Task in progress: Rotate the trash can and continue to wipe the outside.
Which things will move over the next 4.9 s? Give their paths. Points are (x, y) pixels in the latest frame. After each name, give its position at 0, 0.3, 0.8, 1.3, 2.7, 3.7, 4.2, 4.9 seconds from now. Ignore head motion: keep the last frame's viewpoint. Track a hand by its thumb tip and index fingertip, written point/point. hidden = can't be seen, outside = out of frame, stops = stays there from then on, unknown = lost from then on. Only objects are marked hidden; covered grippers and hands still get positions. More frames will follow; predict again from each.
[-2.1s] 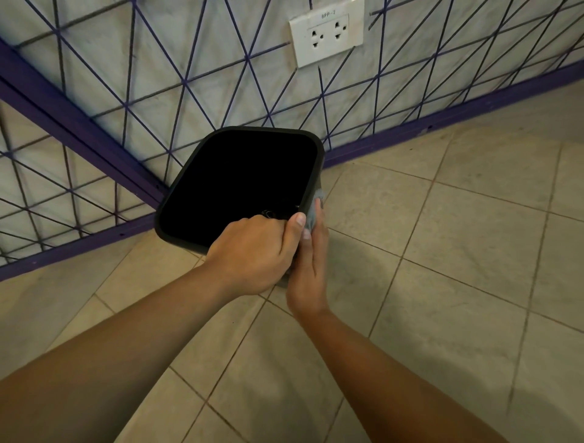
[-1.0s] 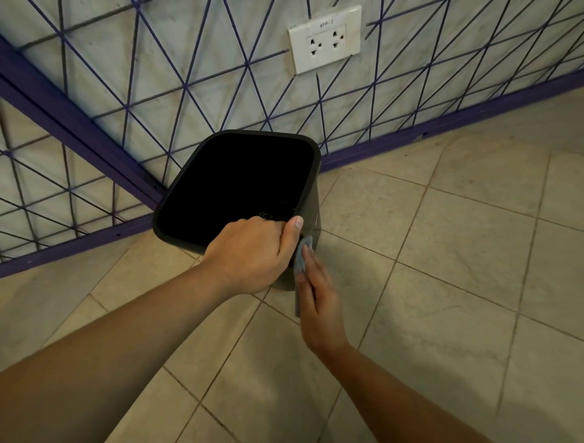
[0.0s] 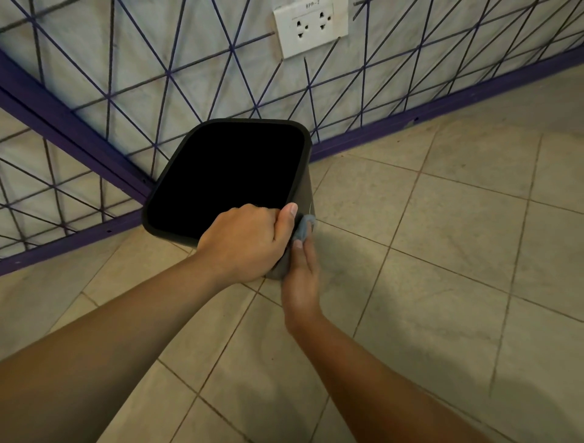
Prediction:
gray-blue cloth: (304, 229) (301, 232) (303, 224) (302, 230) (301, 241) (291, 250) (317, 206) (312, 220)
right hand: (299, 242)/(302, 223) (298, 243)/(301, 224) (298, 237)/(302, 217) (299, 244)/(299, 229) (300, 246)/(301, 231) (290, 256)/(294, 235) (320, 209)/(316, 196) (313, 221)/(310, 207)

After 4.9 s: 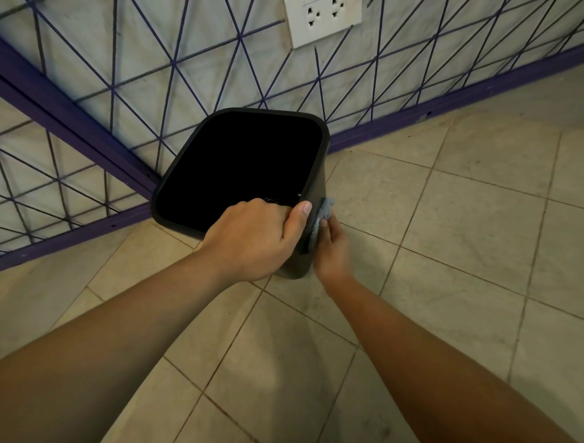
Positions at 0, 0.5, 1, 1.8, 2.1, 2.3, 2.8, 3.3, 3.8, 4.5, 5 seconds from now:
gray-blue cloth: (321, 217) (318, 221) (321, 208) (344, 211) (334, 162) (330, 173) (303, 249) (329, 207) (308, 250) (324, 262) (299, 243)
left hand: (307, 200)/(288, 243) (309, 201)/(284, 245) (308, 200)/(284, 244) (308, 200)/(285, 242) (307, 199)/(284, 241) (306, 199)/(284, 240) (305, 190)/(287, 234) (303, 193)/(285, 236) (306, 189)/(282, 235) stops
right hand: (323, 218)/(319, 204) (319, 226)/(313, 215) (318, 217)/(320, 201) (337, 205)/(339, 200) (328, 179)/(330, 161) (330, 191)/(325, 165) (315, 261)/(301, 234) (333, 205)/(324, 198) (312, 240)/(311, 226) (326, 275)/(320, 255) (280, 251)/(307, 219)

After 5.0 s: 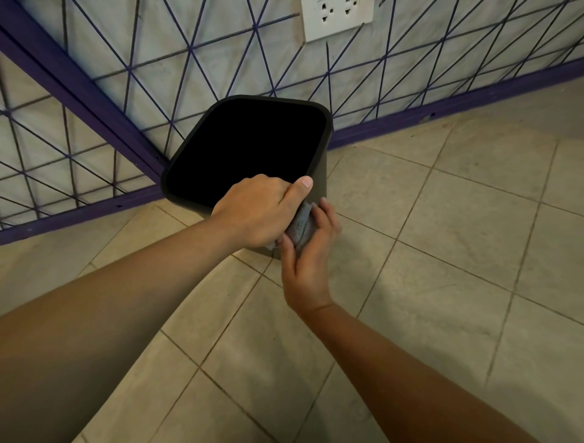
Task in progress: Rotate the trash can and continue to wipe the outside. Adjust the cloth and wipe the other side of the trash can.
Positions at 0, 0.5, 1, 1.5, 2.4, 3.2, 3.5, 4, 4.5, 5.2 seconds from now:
black trash can: (255, 163) (255, 161) (254, 167) (249, 177) (243, 170) (249, 178) (244, 173) (241, 166) stops
gray-blue cloth: (300, 227) (304, 251) (359, 218) (309, 248) (338, 261) (367, 217) (360, 221) (354, 238) (307, 227) (315, 213)
left hand: (309, 173)/(287, 217) (321, 186)/(283, 220) (308, 204)/(281, 220) (300, 198)/(285, 217) (291, 191)/(276, 208) (227, 235)/(241, 230) (192, 210)/(216, 184) (316, 186)/(289, 183) (315, 188)/(299, 215) (313, 185)/(297, 216)
right hand: (282, 234)/(310, 204) (293, 260)/(321, 222) (344, 228)/(367, 212) (310, 248)/(305, 240) (339, 266)/(328, 249) (373, 216)/(364, 212) (366, 220)/(353, 218) (365, 200)/(351, 208) (305, 216)/(315, 216) (316, 217)/(304, 211)

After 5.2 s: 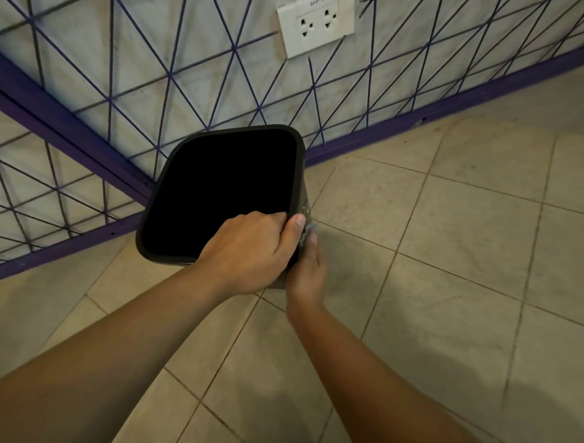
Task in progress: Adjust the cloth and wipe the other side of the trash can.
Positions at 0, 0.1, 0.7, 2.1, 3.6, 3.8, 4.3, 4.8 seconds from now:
black trash can: (228, 198) (227, 198) (228, 198) (225, 199) (228, 198) (238, 194) stops
gray-blue cloth: (309, 232) (308, 235) (307, 239) (307, 235) (310, 251) (323, 220) (322, 186) (316, 203)
left hand: (301, 211)/(288, 244) (301, 211)/(286, 247) (297, 206)/(284, 251) (297, 205)/(280, 254) (297, 209)/(278, 254) (298, 215)/(279, 256) (308, 220)/(283, 256) (300, 207)/(283, 251)
right hand: (310, 237)/(298, 230) (311, 238)/(306, 229) (306, 239)/(304, 232) (304, 244)/(307, 229) (318, 238)/(307, 234) (330, 205)/(314, 208) (315, 197)/(317, 181) (315, 204)/(320, 187)

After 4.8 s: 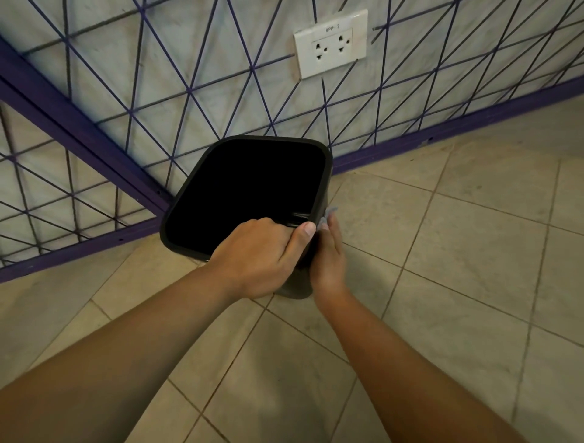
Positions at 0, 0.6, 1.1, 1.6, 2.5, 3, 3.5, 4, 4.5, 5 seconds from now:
gray-blue cloth: (326, 217) (325, 216) (325, 231) (326, 214) (323, 232) (326, 226) (324, 229) (319, 242) (318, 256) (315, 253)
left hand: (312, 221)/(295, 264) (315, 223)/(298, 263) (315, 223)/(294, 265) (316, 222)/(295, 264) (313, 220)/(297, 260) (319, 227)/(290, 265) (319, 233)/(287, 267) (313, 223)/(291, 262) (311, 217)/(290, 259) (320, 226)/(292, 262)
right hand: (325, 219)/(329, 201) (321, 223)/(328, 207) (323, 234)/(327, 217) (317, 232)/(323, 211) (321, 243)/(328, 224) (322, 232)/(324, 221) (315, 245)/(319, 229) (314, 249)/(320, 235) stops

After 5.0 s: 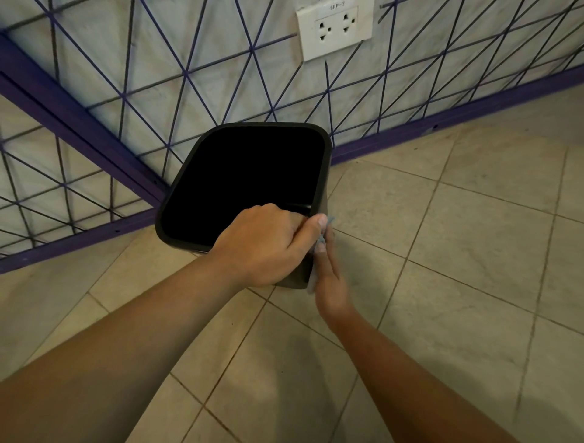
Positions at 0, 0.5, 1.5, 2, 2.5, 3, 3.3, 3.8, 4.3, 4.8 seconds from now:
black trash can: (250, 190) (253, 191) (255, 188) (262, 187) (261, 188) (257, 188) (256, 192) (249, 198) (244, 199) (245, 199)
gray-blue cloth: (318, 245) (353, 275) (325, 214) (325, 254) (337, 171) (328, 226) (316, 298) (340, 276) (313, 266) (290, 277)
left hand: (327, 216)/(297, 254) (330, 229)/(293, 254) (319, 209)/(308, 246) (330, 223)/(289, 252) (328, 219)/(295, 253) (325, 220)/(288, 251) (325, 218)/(287, 251) (330, 207)/(292, 244) (330, 201)/(300, 241) (329, 206)/(299, 242)
right hand: (318, 243)/(325, 225) (344, 243)/(349, 249) (315, 241)/(326, 210) (324, 260)/(325, 245) (338, 179)/(341, 156) (332, 219)/(320, 224) (321, 257)/(306, 270) (362, 247)/(348, 249) (324, 247)/(332, 240) (326, 220)/(331, 205)

